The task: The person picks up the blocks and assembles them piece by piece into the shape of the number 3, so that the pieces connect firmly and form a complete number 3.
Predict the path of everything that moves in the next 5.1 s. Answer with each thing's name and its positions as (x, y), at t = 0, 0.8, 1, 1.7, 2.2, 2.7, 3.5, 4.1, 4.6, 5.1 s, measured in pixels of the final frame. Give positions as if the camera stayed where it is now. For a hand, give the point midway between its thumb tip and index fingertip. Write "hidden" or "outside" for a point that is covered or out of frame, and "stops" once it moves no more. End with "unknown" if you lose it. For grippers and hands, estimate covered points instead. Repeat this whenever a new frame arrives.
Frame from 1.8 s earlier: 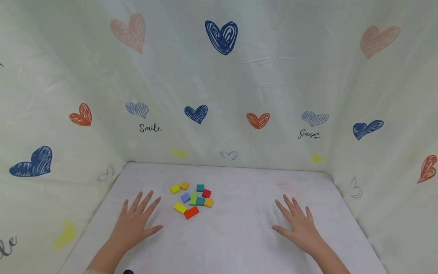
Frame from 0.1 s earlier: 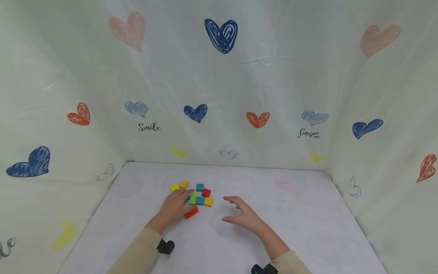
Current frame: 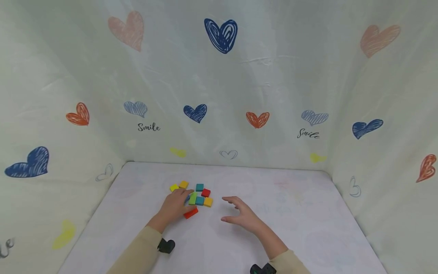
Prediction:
light green rectangular block: (192, 198) (194, 197) (193, 198) (192, 201) (188, 203) (190, 198) (217, 201) (231, 208) (232, 215) (233, 218)
left hand: (191, 202) (192, 202) (192, 203) (186, 205) (183, 209) (184, 203) (213, 205) (227, 212) (228, 219) (229, 221)
right hand: (219, 210) (214, 209) (214, 209) (215, 210) (214, 212) (214, 211) (234, 207) (240, 212) (239, 215) (236, 221)

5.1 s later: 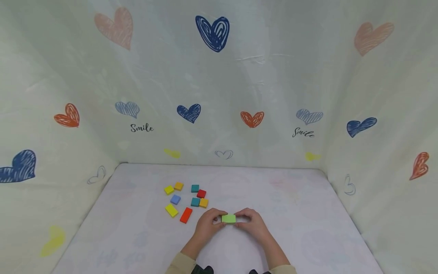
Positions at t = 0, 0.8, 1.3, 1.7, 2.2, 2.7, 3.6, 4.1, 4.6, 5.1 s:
orange square block: (204, 202) (204, 202) (204, 202) (204, 202) (204, 202) (204, 202) (203, 203) (204, 204) (206, 205) (218, 203)
left hand: (225, 222) (222, 223) (222, 223) (222, 223) (221, 223) (207, 216) (185, 214) (185, 215) (189, 216) (203, 215)
right hand: (232, 222) (232, 223) (232, 223) (232, 223) (232, 222) (224, 215) (199, 206) (199, 207) (201, 208) (214, 206)

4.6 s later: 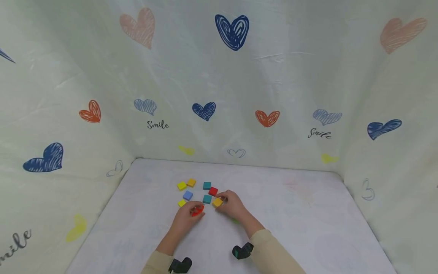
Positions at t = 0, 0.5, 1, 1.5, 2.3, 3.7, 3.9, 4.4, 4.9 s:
orange square block: (218, 202) (230, 201) (246, 205) (255, 211) (254, 218) stops
left hand: (201, 212) (215, 212) (227, 215) (233, 218) stops
right hand: (213, 205) (225, 204) (242, 207) (251, 214) (250, 220) stops

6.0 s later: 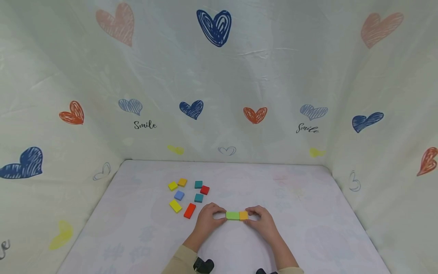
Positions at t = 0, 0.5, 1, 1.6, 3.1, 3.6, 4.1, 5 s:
teal square block: (198, 198) (198, 198) (198, 198) (198, 198) (199, 202) (206, 201) (221, 201) (245, 209)
left hand: (224, 218) (222, 216) (204, 207) (185, 205) (181, 209) (190, 208) (205, 205) (223, 210)
right hand: (243, 218) (243, 217) (226, 207) (203, 203) (194, 205) (202, 204) (217, 203) (242, 211)

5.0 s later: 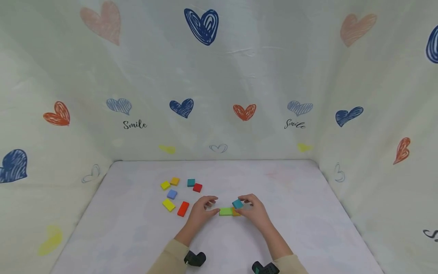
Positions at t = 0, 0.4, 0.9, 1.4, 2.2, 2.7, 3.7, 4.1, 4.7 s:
teal square block: (237, 204) (242, 212) (245, 212) (244, 203) (244, 203) stops
right hand: (235, 206) (240, 214) (242, 214) (242, 206) stops

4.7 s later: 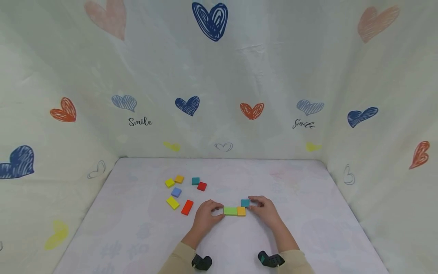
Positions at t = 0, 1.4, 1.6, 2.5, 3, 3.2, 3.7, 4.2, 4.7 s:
teal square block: (196, 181) (196, 181) (195, 181) (195, 183) (193, 185) (193, 185) (194, 185) (198, 181) (212, 187)
left hand: (222, 213) (183, 198) (181, 199) (178, 201) (178, 201) (178, 201) (177, 201) (182, 200) (194, 199)
right hand: (247, 204) (196, 184) (192, 187) (193, 188) (193, 187) (190, 187) (189, 188) (194, 183) (207, 189)

